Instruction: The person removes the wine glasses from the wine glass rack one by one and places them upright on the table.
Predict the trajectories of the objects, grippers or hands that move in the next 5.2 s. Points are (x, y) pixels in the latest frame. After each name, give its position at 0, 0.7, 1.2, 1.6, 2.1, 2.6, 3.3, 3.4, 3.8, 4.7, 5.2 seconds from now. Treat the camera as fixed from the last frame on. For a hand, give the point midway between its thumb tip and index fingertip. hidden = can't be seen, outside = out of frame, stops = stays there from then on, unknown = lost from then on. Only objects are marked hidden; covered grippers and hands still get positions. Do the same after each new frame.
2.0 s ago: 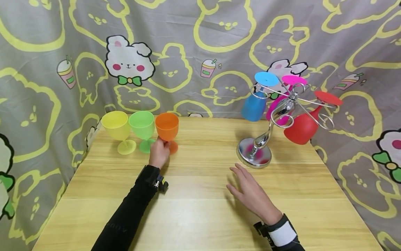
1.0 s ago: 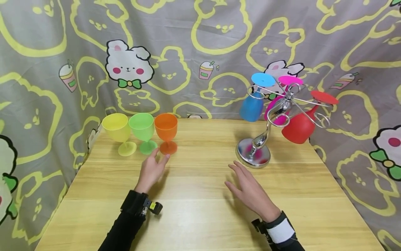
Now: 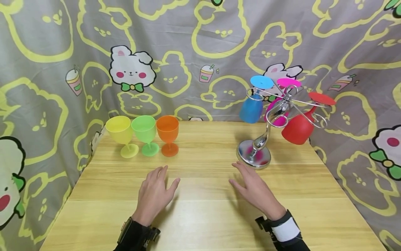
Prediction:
red plastic wine glass: (301, 126) (301, 126) (301, 126) (301, 126) (308, 133) (294, 119) (317, 107) (323, 105) (298, 124) (233, 173) (203, 170)
right hand: (236, 172) (324, 122) (342, 95) (333, 103) (338, 104) (323, 91) (339, 80) (345, 78) unknown

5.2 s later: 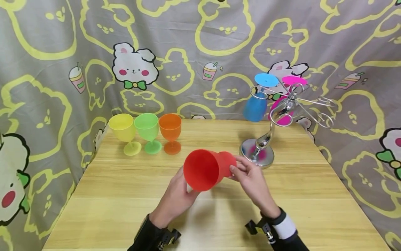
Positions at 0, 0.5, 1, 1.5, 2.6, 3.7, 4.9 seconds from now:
red plastic wine glass: (206, 169) (207, 154) (196, 155) (178, 153) (136, 161) (117, 148) (116, 148)
left hand: (208, 174) (212, 170) (203, 167) (185, 167) (145, 173) (128, 160) (161, 167)
right hand: (233, 162) (216, 170) (210, 171) (224, 167) (245, 168) (244, 170) (237, 166)

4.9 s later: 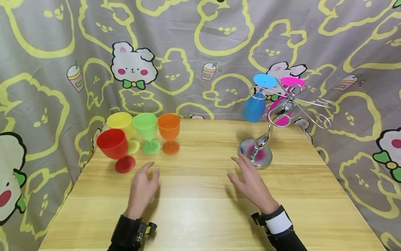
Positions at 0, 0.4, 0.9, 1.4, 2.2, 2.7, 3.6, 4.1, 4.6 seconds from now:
blue plastic wine glass: (255, 105) (255, 105) (255, 105) (255, 105) (257, 107) (260, 106) (246, 106) (219, 92) (191, 150)
left hand: (159, 166) (189, 173) (197, 179) (197, 179) unknown
right hand: (235, 166) (232, 166) (247, 151) (285, 82) (265, 82) (272, 76) (278, 79) (257, 68) (232, 127)

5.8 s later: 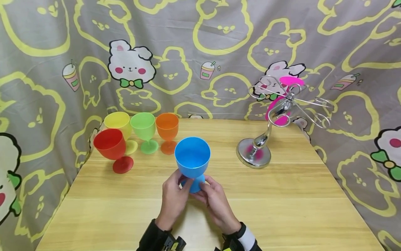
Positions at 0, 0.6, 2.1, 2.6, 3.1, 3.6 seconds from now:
blue plastic wine glass: (193, 160) (174, 157) (140, 152) (137, 147) stops
left hand: (197, 174) (182, 171) (148, 164) (146, 159) (146, 159) (147, 171)
right hand: (202, 179) (205, 175) (241, 169) (242, 169) (246, 168) (261, 157)

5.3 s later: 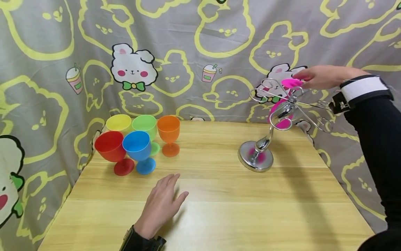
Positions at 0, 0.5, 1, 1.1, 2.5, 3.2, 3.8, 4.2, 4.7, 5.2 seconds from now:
pink plastic wine glass: (282, 112) (286, 114) (287, 117) (288, 117) (277, 99) (292, 56) (259, 103) (230, 163) (230, 163) (211, 165)
left hand: (187, 184) (189, 184) (190, 185) (190, 185) (187, 186) (186, 187) (189, 185) (191, 179) (199, 177) (210, 177)

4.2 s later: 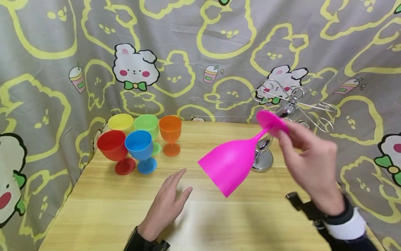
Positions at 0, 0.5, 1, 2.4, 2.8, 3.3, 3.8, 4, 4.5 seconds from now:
pink plastic wine glass: (232, 162) (231, 163) (212, 165) (178, 159) (170, 158) (167, 155) (165, 151) stops
left hand: (193, 178) (200, 176) (212, 177) (184, 171) (177, 169) (173, 167) (172, 163) stops
right hand: (282, 127) (251, 166) (220, 180) (221, 177) (230, 181) (235, 185) (235, 185) unknown

